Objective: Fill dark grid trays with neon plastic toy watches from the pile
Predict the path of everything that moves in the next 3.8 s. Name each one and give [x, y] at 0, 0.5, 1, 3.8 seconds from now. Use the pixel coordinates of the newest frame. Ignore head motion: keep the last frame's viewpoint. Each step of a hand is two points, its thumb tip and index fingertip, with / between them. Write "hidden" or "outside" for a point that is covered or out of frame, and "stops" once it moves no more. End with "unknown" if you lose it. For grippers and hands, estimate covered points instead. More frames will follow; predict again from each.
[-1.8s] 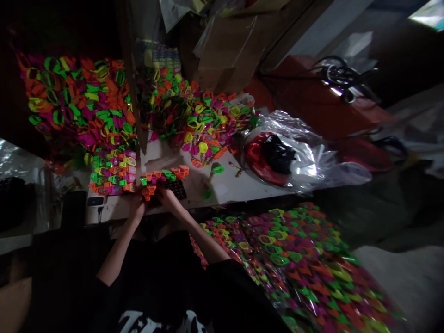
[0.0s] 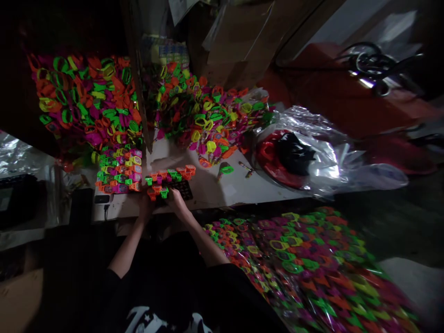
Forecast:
green toy watch: [225, 168] [225, 168] [222, 169] [167, 188]

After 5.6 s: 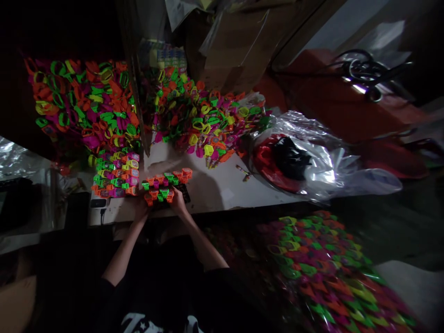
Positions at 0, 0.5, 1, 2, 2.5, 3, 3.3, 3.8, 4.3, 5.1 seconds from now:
yellow toy watch: [208, 150] [208, 150] [208, 150] [208, 150] [208, 151] [186, 190] [179, 191] [172, 189] stops
right hand: [165, 195]/[162, 190] [163, 195]/[162, 190] [171, 197]/[172, 198] [183, 192]/[177, 187] [207, 158]/[206, 163] [174, 191]/[175, 189] [173, 191]/[170, 190] [171, 193]/[168, 193] [196, 174]/[194, 168] [203, 184]/[204, 185]

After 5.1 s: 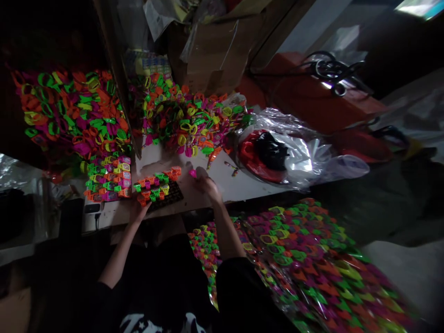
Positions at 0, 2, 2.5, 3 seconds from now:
pink toy watch: [193, 173] [171, 194] stops
orange toy watch: [216, 153] [209, 175] [180, 186] [174, 189]
right hand: [195, 183]/[195, 184] [194, 173]/[194, 175] [173, 186]/[174, 189] [172, 190]/[167, 189]

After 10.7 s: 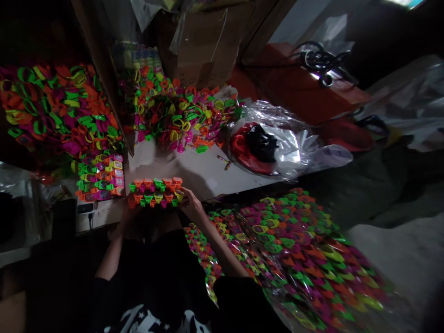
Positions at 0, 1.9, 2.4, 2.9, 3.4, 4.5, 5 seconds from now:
bunch of neon toy watches: hidden [174, 132] [169, 141] [168, 151] stops
yellow toy watch: hidden hidden hidden hidden [184, 131] [155, 221] [147, 214]
right hand: [181, 204]/[178, 190] [168, 150]/[165, 148] [177, 135]/[177, 137] [162, 137]/[159, 136] [181, 137]/[181, 136] [152, 221]/[147, 218] [150, 217]/[145, 211]

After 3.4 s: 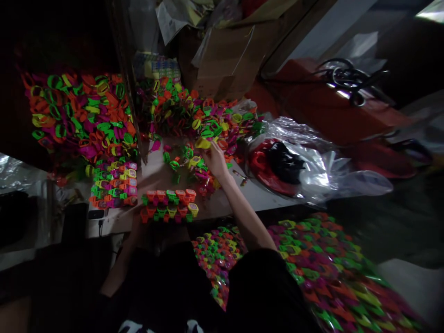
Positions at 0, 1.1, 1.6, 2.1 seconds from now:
yellow toy watch: [203, 143] [160, 240] [157, 233] [157, 241]
left hand: [153, 215]/[152, 217] [156, 214]/[156, 208] [152, 215]/[152, 206] [155, 231]/[152, 223]
right hand: [200, 149]/[199, 147] [162, 233]/[157, 229] [160, 228]/[154, 221] [203, 203]/[204, 200]

